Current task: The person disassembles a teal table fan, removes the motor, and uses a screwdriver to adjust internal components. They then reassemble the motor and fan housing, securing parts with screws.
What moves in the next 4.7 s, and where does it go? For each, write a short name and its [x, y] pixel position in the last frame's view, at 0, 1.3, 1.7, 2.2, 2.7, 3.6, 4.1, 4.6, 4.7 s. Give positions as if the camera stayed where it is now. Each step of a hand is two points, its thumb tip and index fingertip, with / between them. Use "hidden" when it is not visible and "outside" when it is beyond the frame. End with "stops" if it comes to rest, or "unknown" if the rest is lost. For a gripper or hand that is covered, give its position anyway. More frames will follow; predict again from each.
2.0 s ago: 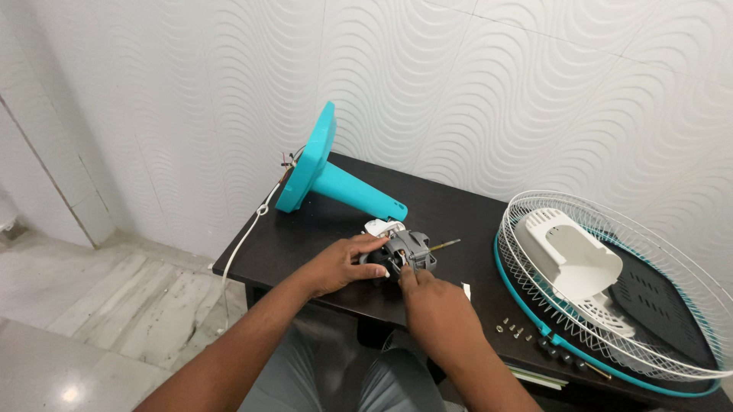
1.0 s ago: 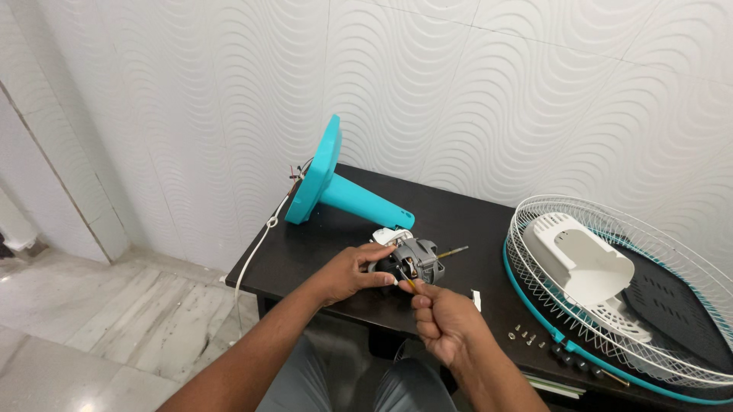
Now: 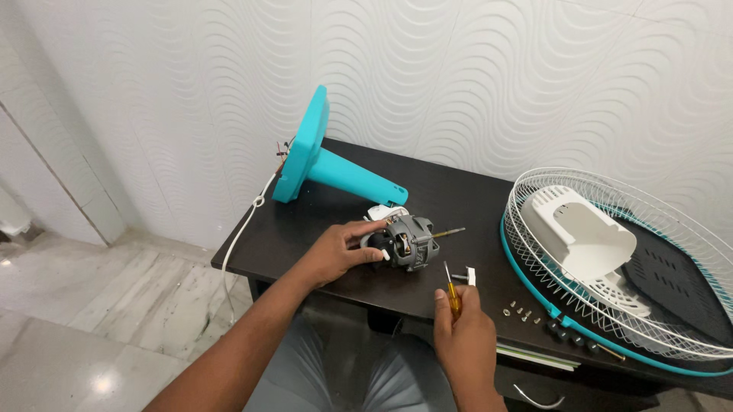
yellow-handled screwdriver: [454, 298] [560, 343] [550, 336] [546, 334] [545, 341] [395, 271] stops
left hand: [382, 257]/[388, 226] [377, 257]/[381, 222] [371, 260]/[386, 222] [372, 259]/[385, 221] [364, 256]/[383, 220] [369, 254]/[378, 224] stops
right hand: [440, 293]/[451, 302] [545, 329]/[553, 323] [536, 328]/[547, 319] [534, 327]/[544, 320] [534, 326]/[541, 326] [380, 263]/[389, 262] stops

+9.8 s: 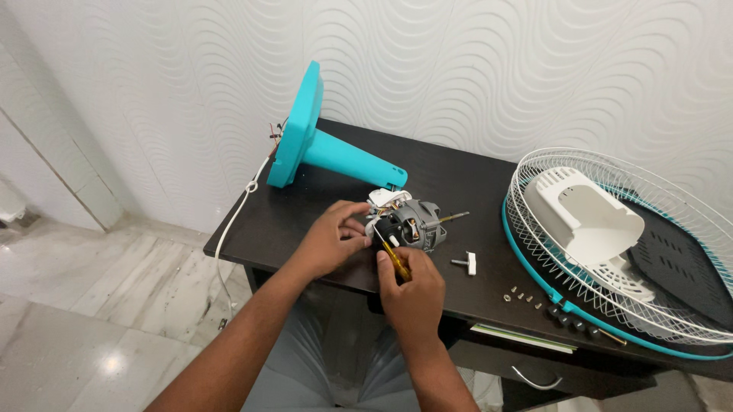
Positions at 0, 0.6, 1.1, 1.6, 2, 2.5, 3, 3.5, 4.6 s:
yellow-handled screwdriver: [396, 261] [415, 290] [414, 287] [411, 284] [411, 287] [415, 284] [411, 282] [413, 281] [415, 277]
left hand: [367, 241]/[371, 208] [367, 222]/[373, 218] [383, 239]/[378, 220] [382, 243]/[375, 231] [383, 243]/[376, 235] [384, 246]/[377, 232] [384, 242]/[382, 221] [384, 245]/[386, 222] [386, 251]/[385, 228]
right hand: [386, 254]/[394, 257] [409, 287]/[416, 276] [408, 287]/[415, 274] [407, 284]/[413, 272] [405, 287]/[417, 280] [409, 283]/[422, 281] [414, 283]/[421, 289] [413, 291]/[422, 284] [423, 274]/[415, 294]

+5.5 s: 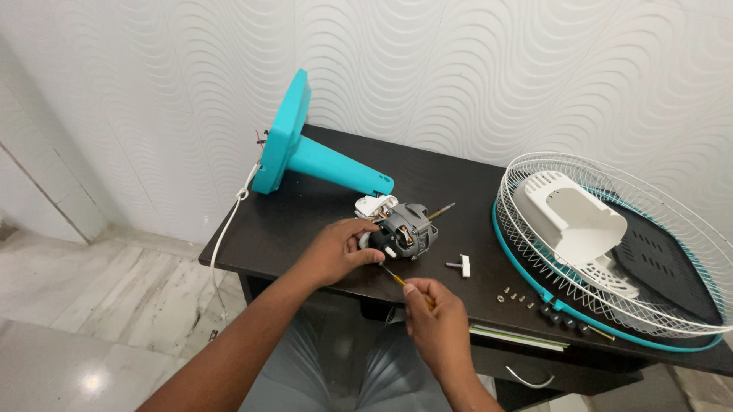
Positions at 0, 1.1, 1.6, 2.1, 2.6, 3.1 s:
yellow-handled screwdriver: [409, 288] [399, 285] [408, 287] [399, 281] [397, 281] [419, 305]
right hand: [407, 286]/[402, 288] [401, 286]/[392, 295] [403, 284]/[410, 286] [400, 283]/[402, 285] [403, 278]/[396, 290] [429, 311]/[420, 297]

